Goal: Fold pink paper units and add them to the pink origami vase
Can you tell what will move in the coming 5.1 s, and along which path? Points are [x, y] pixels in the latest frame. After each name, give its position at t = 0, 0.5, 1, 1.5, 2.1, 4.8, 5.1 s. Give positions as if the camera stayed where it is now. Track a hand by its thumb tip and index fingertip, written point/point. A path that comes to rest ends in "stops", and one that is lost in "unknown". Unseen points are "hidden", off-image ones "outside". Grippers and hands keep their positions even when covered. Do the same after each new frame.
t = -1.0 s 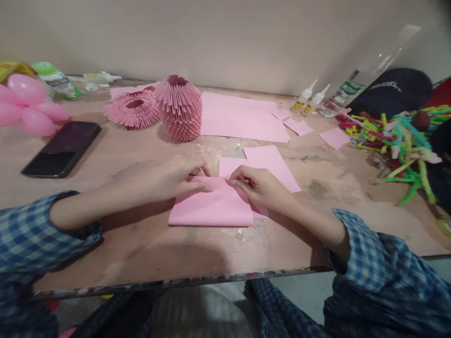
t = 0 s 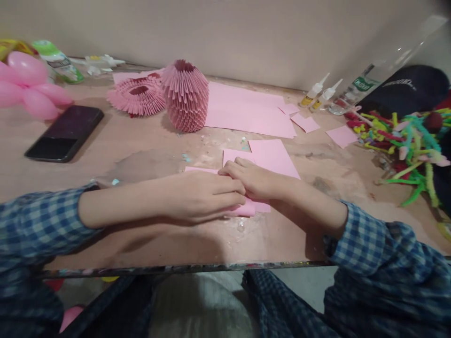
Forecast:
large pink paper sheet: [216, 190] [214, 189] [211, 190] [212, 186] [214, 190] [219, 139] [238, 110]
left hand: [234, 206]/[240, 203] [227, 250]/[261, 219] [223, 262]/[256, 222] [217, 239]/[241, 209] [189, 235]/[224, 214] [163, 132]/[188, 138] [143, 115]/[156, 99]
right hand: [225, 184]/[218, 183] [226, 179]/[220, 185] [227, 180]/[223, 184] [224, 179]/[224, 184] [224, 177]/[223, 185] [253, 138]/[238, 141] [270, 114]/[257, 124]

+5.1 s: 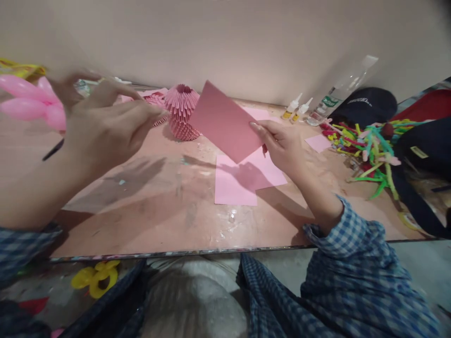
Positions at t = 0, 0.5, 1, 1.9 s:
large pink paper sheet: [226, 122] [210, 153] [205, 157] [213, 156]
left hand: [152, 125]/[163, 114] [174, 154]/[171, 154] [180, 146]/[161, 157] [199, 176]/[202, 146]
right hand: [250, 125]/[243, 132] [233, 151]/[221, 141] [224, 174]/[214, 172] unknown

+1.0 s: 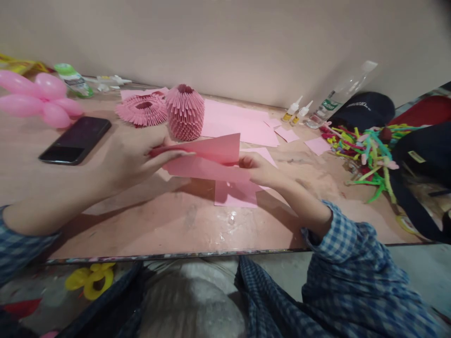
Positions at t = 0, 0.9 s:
left hand: [181, 147]/[160, 157] [199, 178]/[203, 147]

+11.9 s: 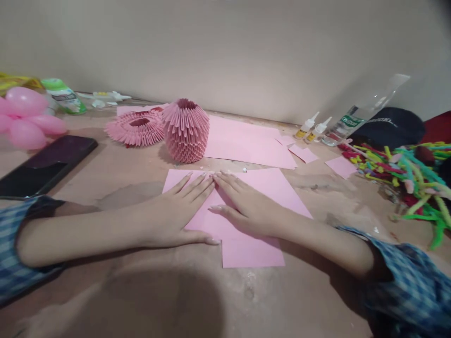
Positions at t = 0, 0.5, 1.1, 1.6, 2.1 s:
left hand: [215, 243]/[213, 185] [212, 228]/[204, 179] [212, 239]/[198, 180] [219, 229]/[220, 187] [216, 228]/[217, 184]
right hand: [210, 209]/[211, 179] [208, 212]/[211, 174] [209, 209]/[215, 176] [216, 196]/[211, 180] [215, 195]/[210, 176]

